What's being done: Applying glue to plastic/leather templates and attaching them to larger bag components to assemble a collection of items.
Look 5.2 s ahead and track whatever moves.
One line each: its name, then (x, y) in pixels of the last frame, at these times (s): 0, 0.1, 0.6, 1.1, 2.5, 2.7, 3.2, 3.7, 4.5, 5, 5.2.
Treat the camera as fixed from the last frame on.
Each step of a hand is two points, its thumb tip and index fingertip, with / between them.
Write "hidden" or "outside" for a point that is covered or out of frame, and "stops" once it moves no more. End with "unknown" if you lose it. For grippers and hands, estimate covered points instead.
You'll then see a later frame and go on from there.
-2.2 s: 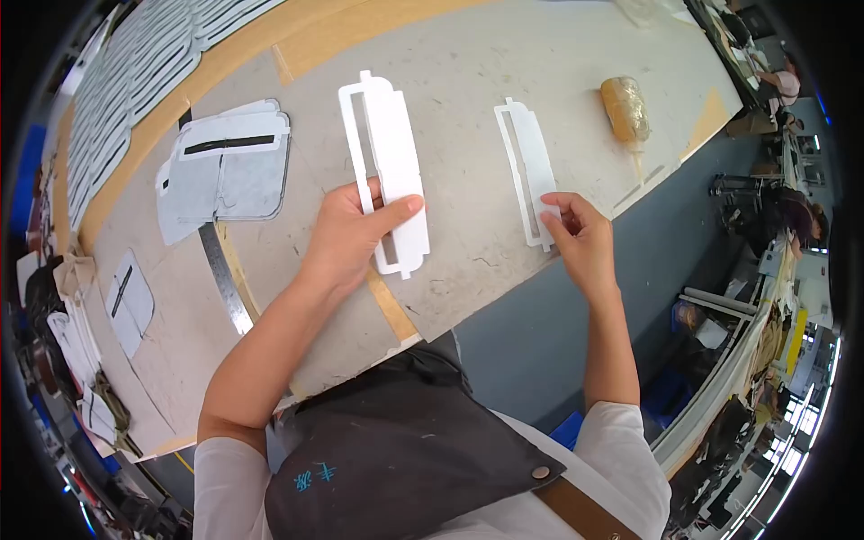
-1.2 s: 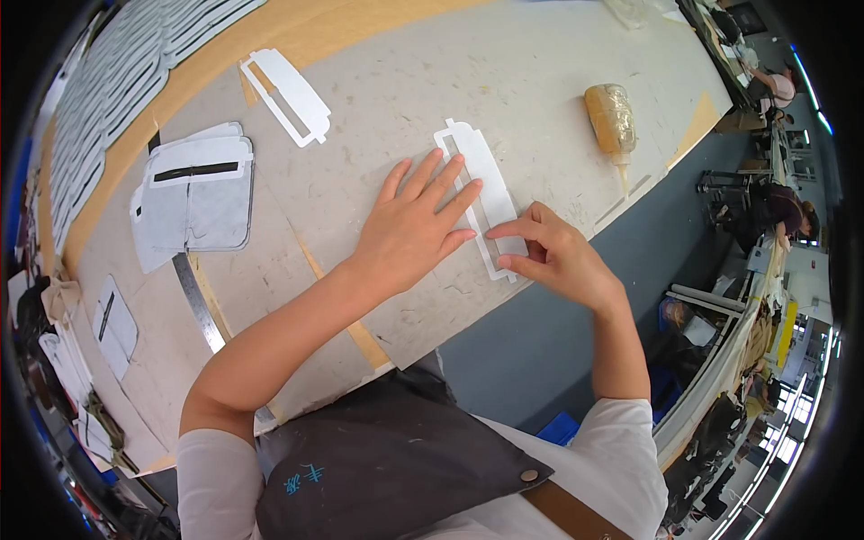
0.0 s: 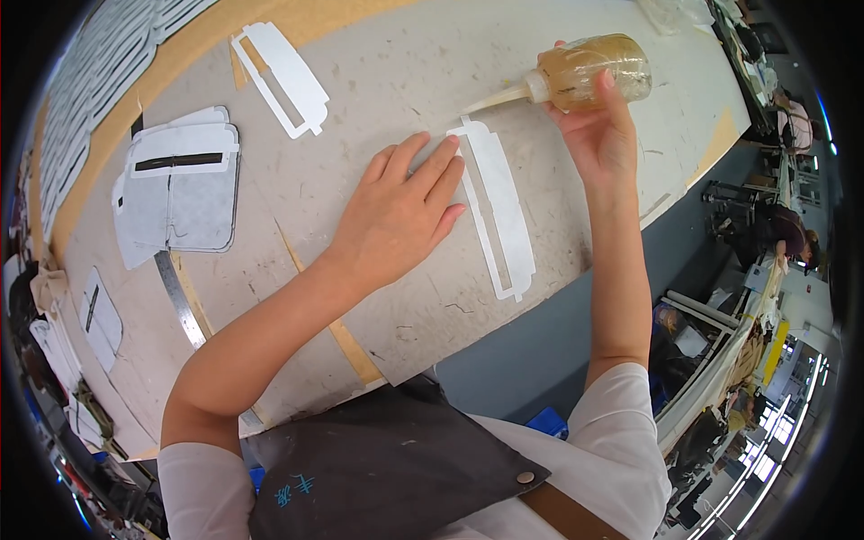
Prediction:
amber glue bottle: (591, 74) (594, 71) (592, 76) (579, 65) (606, 205) (610, 220) (597, 92) (577, 93) (593, 194) (612, 219) (594, 215)
right hand: (599, 73)/(584, 49) (605, 72)/(587, 49) (586, 72)/(583, 55) (569, 59)/(570, 45) (595, 198)/(596, 168) (617, 212)/(598, 179) (594, 85)/(591, 69) (568, 89)/(573, 73) (583, 194)/(589, 160) (600, 222)/(604, 188) (600, 212)/(596, 180)

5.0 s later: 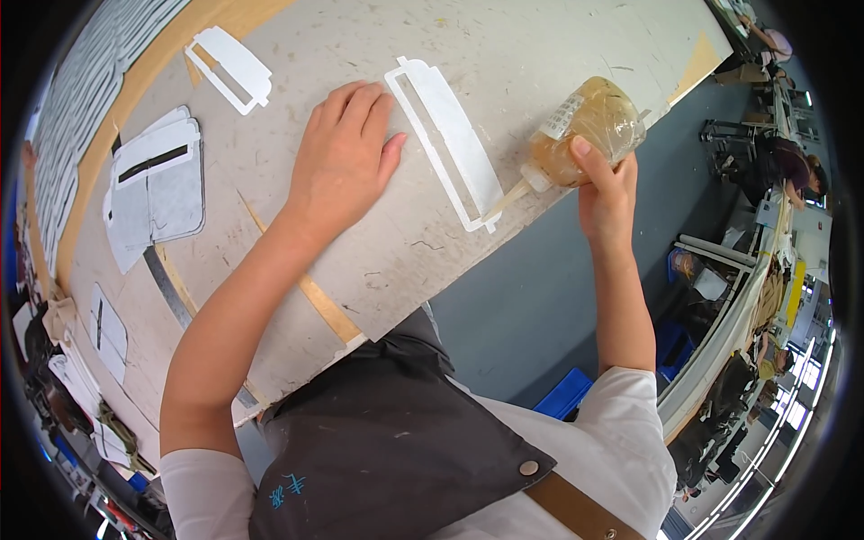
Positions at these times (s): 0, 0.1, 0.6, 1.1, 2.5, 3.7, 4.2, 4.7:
amber glue bottle: (585, 134) (563, 132) (554, 16) (575, 60) (562, 44) stops
grey bag panel with black zipper: (107, 332) (107, 332) (107, 332) (107, 332) (103, 342) (177, 396) (168, 387) (176, 379)
right hand: (572, 139)/(575, 110) (569, 128)/(563, 102) (554, 12)/(553, 0) (572, 54)/(566, 45) (422, 74)/(435, 82) (243, 253)/(252, 273) (251, 244)/(284, 257) (262, 328)/(225, 287)

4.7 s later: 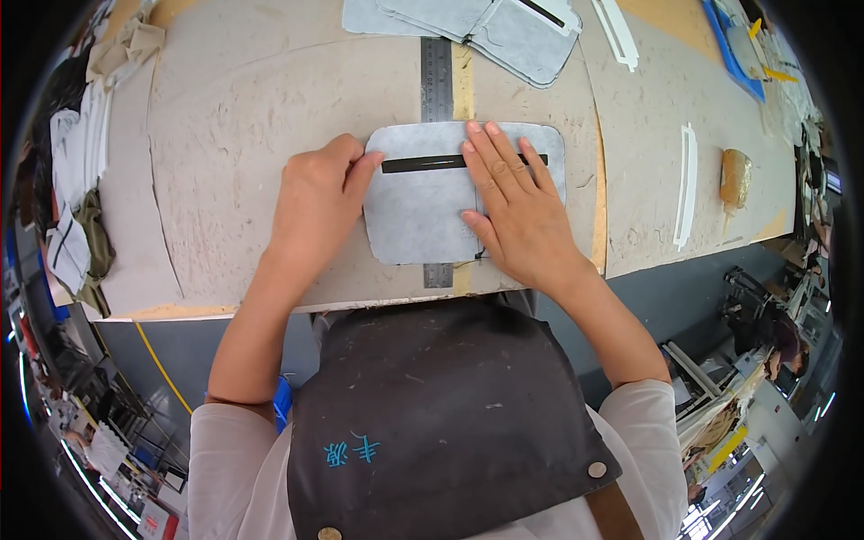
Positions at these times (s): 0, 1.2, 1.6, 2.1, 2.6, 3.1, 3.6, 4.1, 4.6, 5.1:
grey bag panel with black zipper: (463, 192) (443, 211) (443, 212) (443, 215) (434, 212) (447, 191) (461, 205) (466, 213) (450, 211) (450, 211)
left hand: (374, 155)/(355, 170) (359, 176)/(334, 188) (356, 175)/(330, 186) (419, 230)/(424, 159) (394, 247)/(364, 165) (495, 251)/(485, 153) (474, 267)/(481, 180) (442, 276)/(451, 185) (509, 214)/(541, 164) (649, 247)/(655, 230)
right hand: (471, 210)/(474, 146) (472, 236)/(463, 175) (462, 235)/(459, 179) (459, 234)/(455, 179) (479, 232)/(471, 173) (502, 210)/(487, 159) (503, 225)/(522, 155) (503, 239)/(533, 163) (652, 242)/(652, 215) (677, 260)/(664, 238)

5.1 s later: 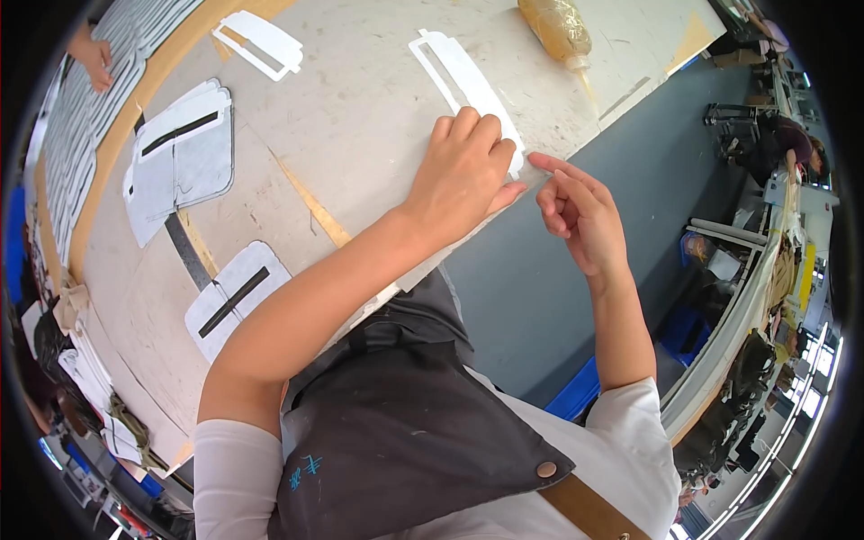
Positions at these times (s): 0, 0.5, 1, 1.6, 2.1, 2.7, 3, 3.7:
white slotted template: (466, 89) (466, 87) (337, 115) (217, 287) (235, 297) (243, 288) stops
left hand: (514, 188)/(502, 166) (508, 178)/(506, 156) (271, 143)/(266, 132) (177, 320)/(179, 322) (210, 323)/(210, 331) (216, 314)/(213, 318) stops
right hand: (560, 176)/(533, 161) (553, 168)/(519, 159) (518, 137)/(529, 96) (296, 230)/(308, 223) (293, 236)/(302, 231) (296, 227)/(312, 226) stops

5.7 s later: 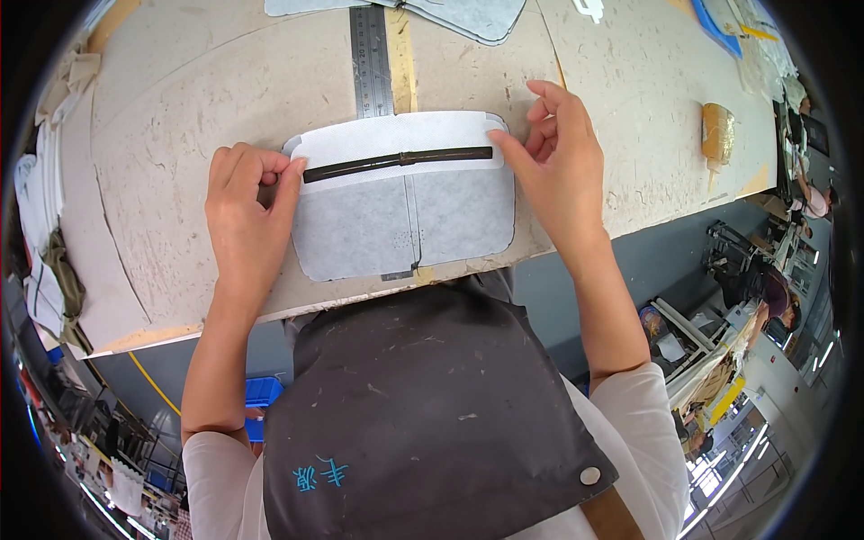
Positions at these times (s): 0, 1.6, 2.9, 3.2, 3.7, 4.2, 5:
white slotted template: (397, 147) (398, 145) (448, 140) (401, 143) stops
left hand: (296, 164)/(284, 172) (294, 216)/(300, 193) (444, 183)/(453, 170) (406, 189)/(403, 172) (418, 188)/(414, 172) (415, 185)/(410, 175) (322, 199)/(318, 189)
right hand: (509, 135)/(521, 131) (530, 174)/(522, 146) (516, 201)/(496, 167) (513, 199)/(489, 166) (509, 202)/(482, 169) (490, 212)/(474, 174) (453, 204)/(428, 181)

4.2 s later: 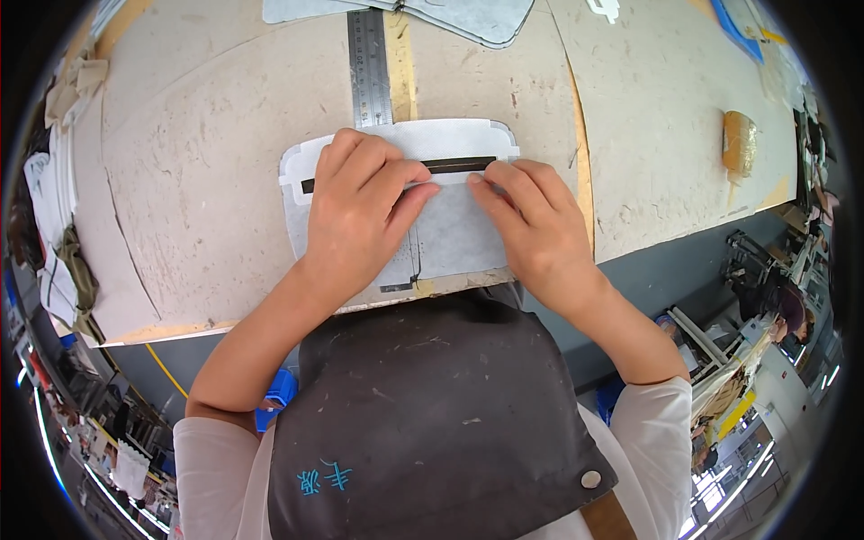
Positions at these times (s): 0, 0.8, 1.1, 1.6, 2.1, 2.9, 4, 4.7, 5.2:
white slotted template: (409, 147) (407, 152) (406, 152) (405, 151) (404, 151) (432, 151) (433, 150) (436, 144) (423, 146)
left hand: (423, 191)/(417, 181) (330, 203)/(325, 194) (334, 205)/(325, 197) (384, 233)/(402, 205) (313, 238)/(327, 212) (406, 164)/(410, 127) (427, 138)/(419, 126) (434, 115)/(407, 120) (414, 120)/(393, 118)
right hand: (499, 220)/(483, 181) (462, 211)/(435, 188) (464, 214)/(435, 185) (468, 223)/(436, 191) (521, 214)/(497, 189) (450, 97)/(450, 92) (497, 173)/(492, 158) (489, 188)/(480, 165) (487, 190)/(466, 154)

